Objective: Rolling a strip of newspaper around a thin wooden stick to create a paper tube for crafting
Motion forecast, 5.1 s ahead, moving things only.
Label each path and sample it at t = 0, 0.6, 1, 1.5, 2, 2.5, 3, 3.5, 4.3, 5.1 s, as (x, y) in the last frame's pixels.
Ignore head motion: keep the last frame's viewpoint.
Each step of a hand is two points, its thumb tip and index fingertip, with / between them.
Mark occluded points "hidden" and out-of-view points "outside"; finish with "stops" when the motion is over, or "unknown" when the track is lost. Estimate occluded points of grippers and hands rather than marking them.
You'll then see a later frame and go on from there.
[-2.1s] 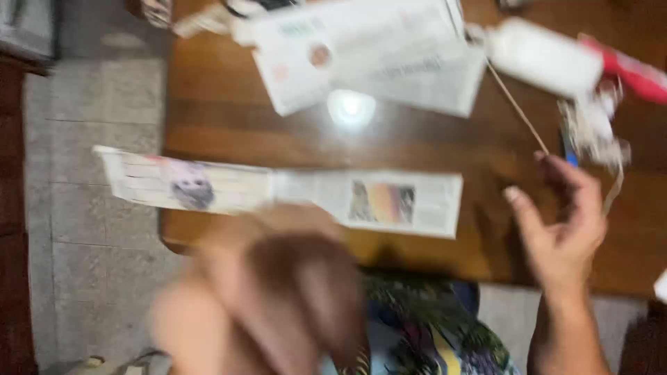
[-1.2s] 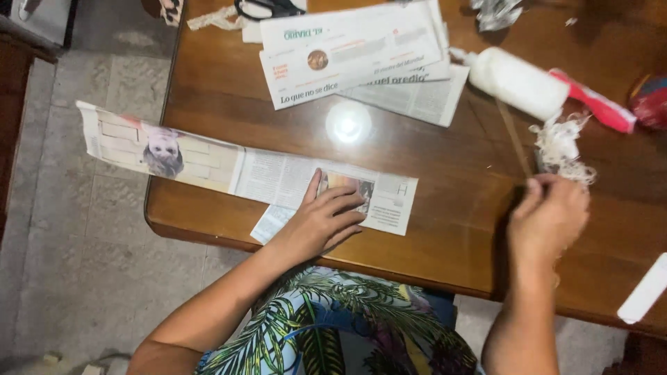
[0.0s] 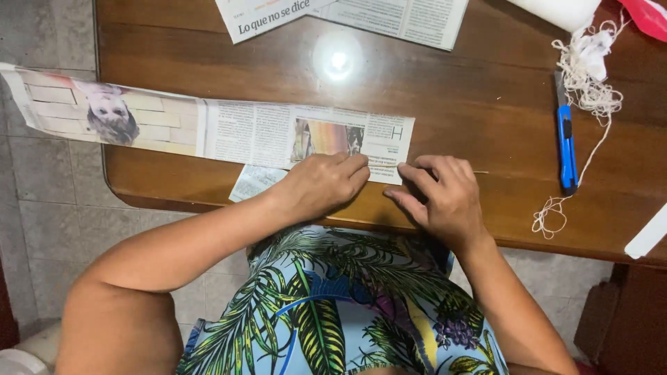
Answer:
long newspaper strip: (214, 130) (214, 130) (203, 142) (204, 137) (214, 133) stops
thin wooden stick: (394, 167) (382, 170) (377, 174) (376, 171) (376, 169) (384, 166) (376, 169) (352, 168) (372, 169) (367, 174)
left hand: (352, 170)/(356, 172) (351, 169)/(356, 181) (357, 194)/(359, 181) (357, 179)/(355, 169) (358, 166)/(355, 160) (358, 174)/(360, 163) (352, 181)/(362, 170) (358, 179)/(367, 164) (362, 171)/(366, 165) (367, 174)/(365, 166)
right hand: (391, 189)/(401, 168) (386, 194)/(398, 172) (383, 188)/(382, 174) (390, 174)/(394, 173) (392, 165)/(394, 159) (397, 162)/(401, 157) (461, 164)/(453, 160) (440, 168)/(439, 164) (381, 174)/(389, 169) (382, 177)/(396, 173)

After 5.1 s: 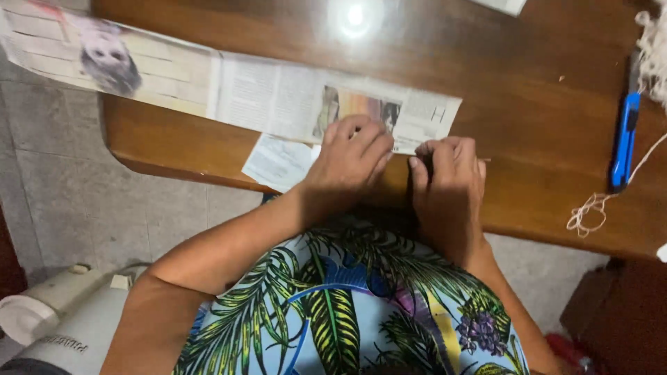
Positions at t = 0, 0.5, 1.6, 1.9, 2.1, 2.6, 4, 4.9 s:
thin wooden stick: (394, 151) (376, 152) (360, 151) (364, 153) (364, 153) (371, 152) (369, 149) (367, 142)
small white paper note: (278, 162) (278, 162) (278, 162) (278, 162) (278, 162) (278, 162) (252, 173) (241, 176)
left hand: (394, 151)/(392, 142) (391, 146)/(385, 145) (389, 146)/(389, 143) (393, 151)/(388, 145) (394, 154)/(387, 147) (380, 168)/(394, 154) (351, 132)/(325, 82) (317, 119)/(301, 73)
right hand: (410, 155)/(426, 152) (471, 167)/(483, 160) (412, 167)/(419, 166) (405, 158)/(421, 161) (410, 153)/(422, 158) (411, 149)/(429, 159) (377, 173)/(388, 146) (369, 161)/(377, 140)

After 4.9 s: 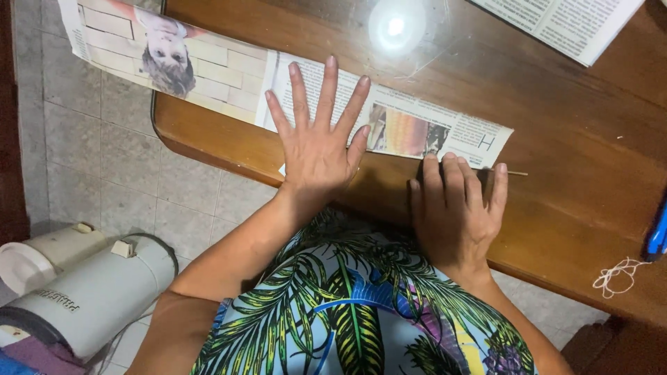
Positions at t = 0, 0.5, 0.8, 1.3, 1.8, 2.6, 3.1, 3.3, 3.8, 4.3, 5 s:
long newspaper strip: (281, 92) (283, 91) (283, 90) (281, 90) (270, 86) (277, 90) (273, 90) (272, 86) (269, 95) (263, 88) (266, 87)
thin wooden stick: (419, 158) (423, 154) (422, 152) (423, 149) (427, 146) (431, 144) (432, 142) (432, 137) (413, 137) (413, 132) (411, 120)
small white paper note: (285, 170) (338, 179) (339, 178) (337, 177) (334, 175) (329, 174) (325, 174) (319, 173) stops
left hand: (371, 126)/(365, 78) (357, 120)/(350, 70) (357, 118)/(352, 69) (352, 115)/(348, 68) (342, 111)/(341, 63) (334, 112)/(333, 61) (327, 106)/(318, 51) (323, 103)/(312, 47) (321, 100)/(308, 49) (317, 96)/(303, 43) (318, 94)/(302, 41)
right hand: (417, 178)/(430, 159) (407, 175)/(429, 152) (402, 174)/(428, 148) (392, 172)/(412, 146) (374, 172)/(395, 139) (364, 175)/(390, 135) (360, 179)/(388, 129) (363, 175)/(380, 132) (354, 169)/(375, 131) (352, 169)/(376, 126) (347, 155)/(372, 110)

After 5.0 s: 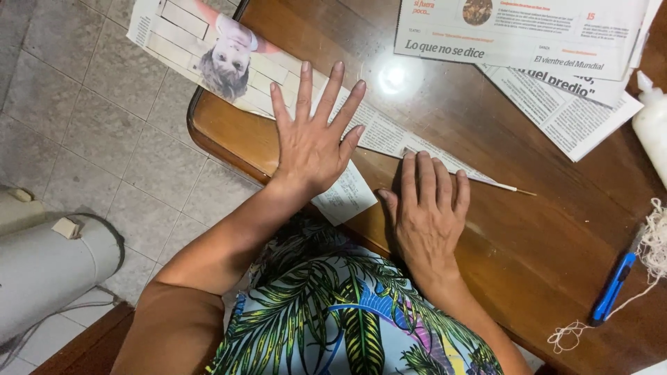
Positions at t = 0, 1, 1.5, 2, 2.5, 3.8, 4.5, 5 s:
long newspaper strip: (321, 110) (319, 101) (317, 100) (329, 98) (352, 52) (352, 28) (376, 59) (337, 28)
thin wooden stick: (443, 170) (447, 155) (450, 147) (468, 153) (489, 197) hidden hidden hidden
left hand: (365, 128)/(362, 80) (363, 120)/(362, 74) (369, 118)/(366, 66) (365, 128)/(351, 117) (390, 100)/(382, 90) (350, 48)/(336, 37) (391, 89)/(377, 67) (416, 105)/(400, 84)
right hand: (379, 186)/(411, 153) (358, 177)/(403, 138) (359, 166)/(395, 129) (393, 142)/(392, 131) (431, 134)/(421, 127) (582, 224)/(555, 226) (566, 222)/(557, 270) (609, 229)/(624, 208)

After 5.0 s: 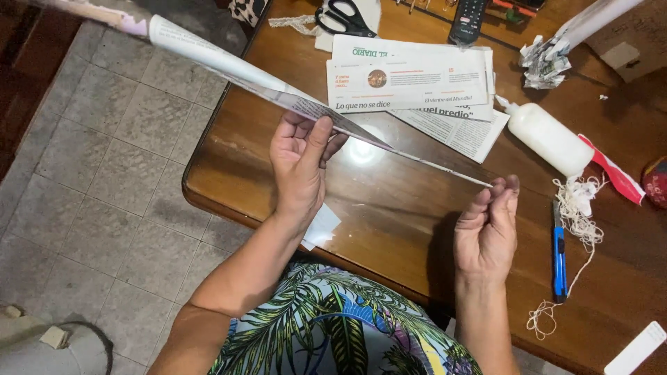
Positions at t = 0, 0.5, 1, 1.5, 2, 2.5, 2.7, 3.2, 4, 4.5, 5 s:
long newspaper strip: (276, 92) (286, 99) (317, 104) (320, 106) (313, 107) (312, 103) (317, 107) (341, 115) (356, 130) (347, 123) (354, 128)
left hand: (323, 118)/(313, 111) (332, 125)/(325, 120) (337, 126)/(338, 125) (345, 131)/(339, 133) (352, 137)/(348, 132) (341, 126)/(337, 128) (347, 129)/(341, 130) (346, 125)/(351, 130) (340, 120)/(341, 124) (332, 118)/(330, 110) (329, 114)/(335, 122)
right hand: (508, 196)/(511, 179) (529, 201)/(521, 193) (529, 198)/(525, 196) (537, 208)/(543, 199) (545, 214)/(551, 209) (542, 212)/(542, 207) (546, 213)/(549, 210) (583, 226)/(584, 217) (588, 234)/(583, 239) (589, 237)/(581, 234) (583, 239)/(588, 233)

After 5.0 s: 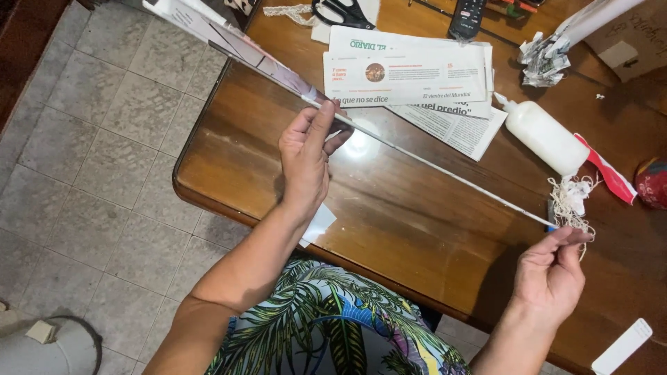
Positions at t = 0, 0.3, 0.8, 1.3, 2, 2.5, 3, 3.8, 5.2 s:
long newspaper strip: (351, 123) (352, 125) (363, 126) (372, 129) (385, 138) (386, 141) (390, 140) (396, 145) (409, 150)
left hand: (327, 109)/(333, 117) (328, 109)/(332, 107) (330, 103)/(326, 99) (337, 112)/(334, 112) (341, 115)/(349, 120) (340, 112)/(336, 105) (326, 102)/(325, 103) (329, 103)/(324, 103) (325, 97)/(321, 94)
right hand: (576, 238)/(582, 232) (584, 241)/(585, 237) (583, 246)/(592, 250) (590, 256)/(594, 247) (609, 265)/(596, 273) (597, 258)/(605, 262) (605, 260)/(608, 266) (614, 266)/(617, 268) (608, 272)/(607, 272)

